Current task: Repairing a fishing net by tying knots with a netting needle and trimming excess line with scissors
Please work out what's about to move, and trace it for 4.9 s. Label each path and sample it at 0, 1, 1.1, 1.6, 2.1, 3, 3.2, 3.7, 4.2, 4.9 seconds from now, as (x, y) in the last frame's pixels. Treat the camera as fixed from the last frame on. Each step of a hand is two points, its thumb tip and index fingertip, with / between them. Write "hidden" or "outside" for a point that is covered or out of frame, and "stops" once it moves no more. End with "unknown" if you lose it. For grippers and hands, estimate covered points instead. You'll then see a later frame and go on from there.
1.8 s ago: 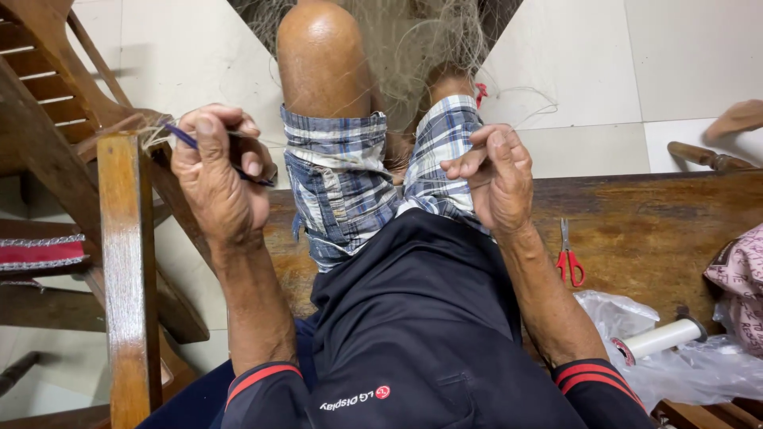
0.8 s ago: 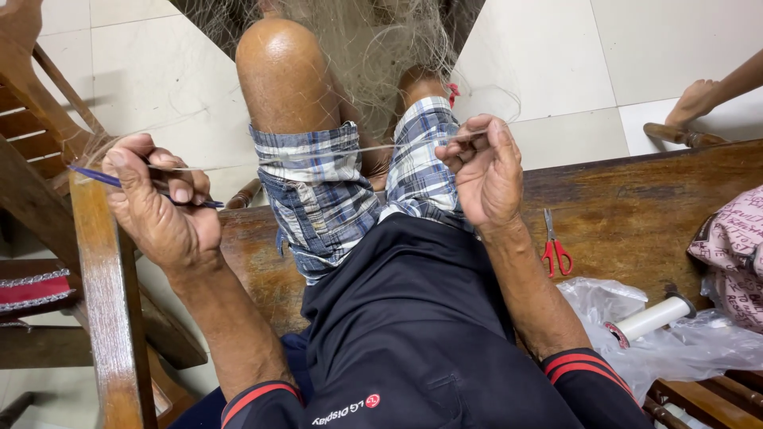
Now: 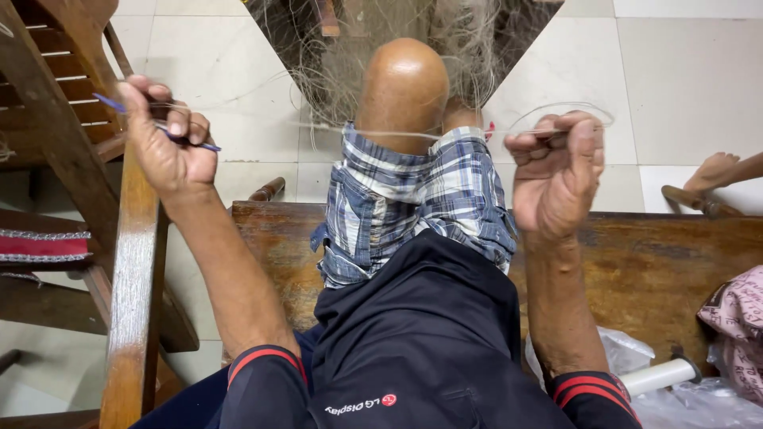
blue netting needle: (157, 123) (407, 192) (399, 184) (365, 172) (323, 173) (376, 203) (390, 202) (420, 210) (420, 198) (392, 196)
translucent fishing net with edge line: (399, 72) (413, 73) (422, 76) (426, 77) (424, 78) (416, 81) (411, 78) (407, 80) (423, 80) (436, 70)
left hand: (119, 88)/(141, 86) (441, 179)/(437, 161) (428, 164)/(430, 152) (394, 158)/(396, 175) (341, 157)/(350, 178) (410, 191)/(399, 165) (429, 196)/(412, 170) (451, 205)/(448, 183) (457, 190)/(454, 181) (418, 180)/(420, 184)
right hand: (584, 125)/(563, 127) (542, 145)/(529, 142) (540, 149)/(527, 147) (531, 141)/(518, 143) (557, 124)/(541, 126) (593, 127)/(576, 120) (600, 128)/(582, 119) (628, 125)/(609, 116) (630, 130)/(610, 116) (621, 131)/(607, 125)

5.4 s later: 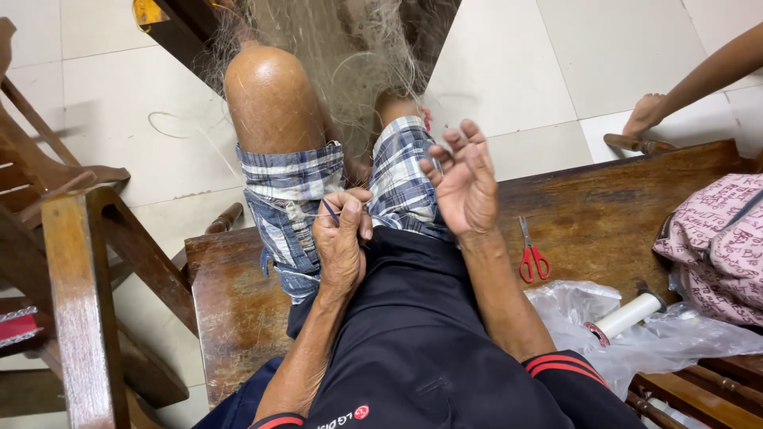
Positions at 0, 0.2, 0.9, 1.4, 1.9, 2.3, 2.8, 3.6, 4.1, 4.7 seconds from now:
blue netting needle: (335, 217) (333, 221) (317, 227) (321, 243) (309, 245) (328, 241) (404, 279) (391, 193) (375, 197) (361, 197)
translucent fishing net with edge line: (352, 77) (351, 79) (344, 91) (343, 90) (349, 90) (349, 89) (353, 92) stops
left hand: (354, 197)/(357, 202) (353, 201)/(354, 208) (332, 206)/(335, 209) (316, 213)/(321, 219) (306, 216)/(310, 219) (348, 222)/(354, 206) (416, 266)/(424, 244) (389, 195)/(392, 192) (381, 191)/(385, 192) (364, 194)/(366, 193)
right hand: (473, 144)/(467, 125) (429, 158)/(417, 147) (424, 163)/(413, 162) (420, 181)/(411, 181) (429, 182)/(424, 187) (430, 188)/(426, 192) (432, 191)/(428, 195) (439, 187)/(429, 190) (435, 194)/(430, 184) (459, 181)/(451, 181)

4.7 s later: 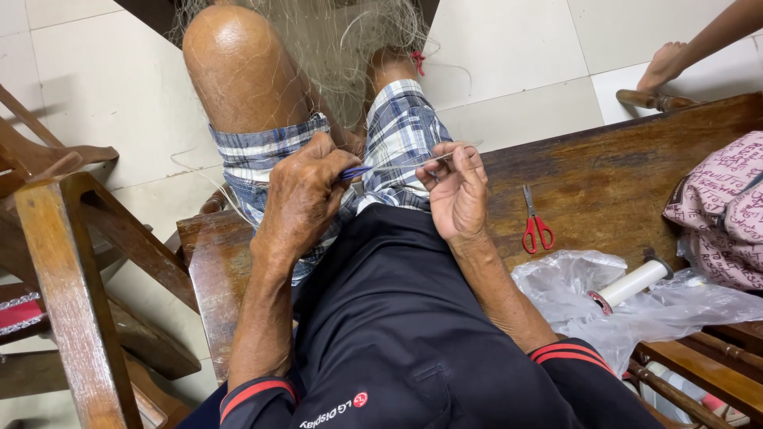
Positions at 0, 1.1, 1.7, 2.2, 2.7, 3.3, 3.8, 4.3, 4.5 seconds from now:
blue netting needle: (352, 173) (336, 154) (344, 152) (179, 173) (319, 240) (259, 222) (159, 247) (5, 286) outside
translucent fishing net with edge line: (334, 57) (334, 60) (322, 68) (317, 75) (332, 73) (328, 67) (290, 66) (230, 66) (201, 66)
left hand: (356, 169)/(357, 168) (346, 152)/(349, 151) (359, 146)/(363, 137) (179, 141)/(203, 110) (342, 226)/(348, 223) (274, 199)/(291, 185) unknown
right hand: (460, 150)/(451, 151) (479, 145)/(473, 140) (486, 148)/(478, 145) (474, 154)/(470, 156) (480, 155)/(474, 155) (494, 140)/(489, 141) unknown

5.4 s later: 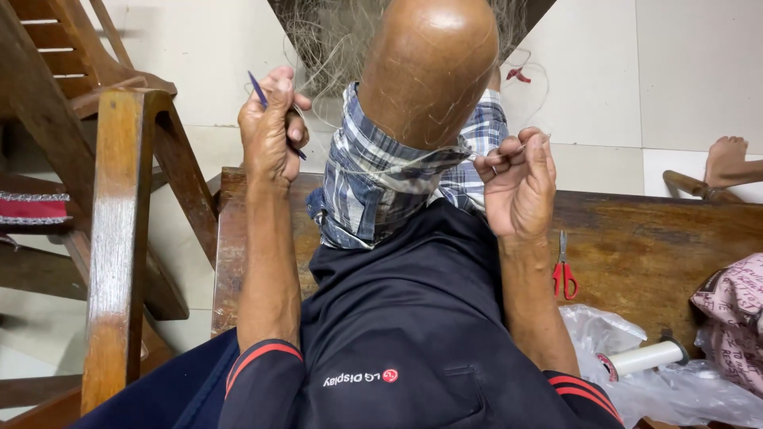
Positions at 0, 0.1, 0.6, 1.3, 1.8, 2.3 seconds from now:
blue netting needle: (275, 116) (282, 114) (270, 131) (248, 180) (331, 130) (350, 102)
translucent fishing net with edge line: (352, 50) (350, 48) (344, 50) (332, 68) (324, 69) (333, 61)
left hand: (284, 79)/(289, 72) (290, 76)/(292, 68) (248, 87)/(276, 82) (212, 151)/(249, 147) (359, 128)/(360, 101) (364, 106)/(373, 65)
right hand: (537, 138)/(525, 138) (538, 137)/(526, 136) (531, 143)/(513, 130) (512, 161)/(469, 143) (489, 183)/(491, 174) (413, 180)/(410, 162)

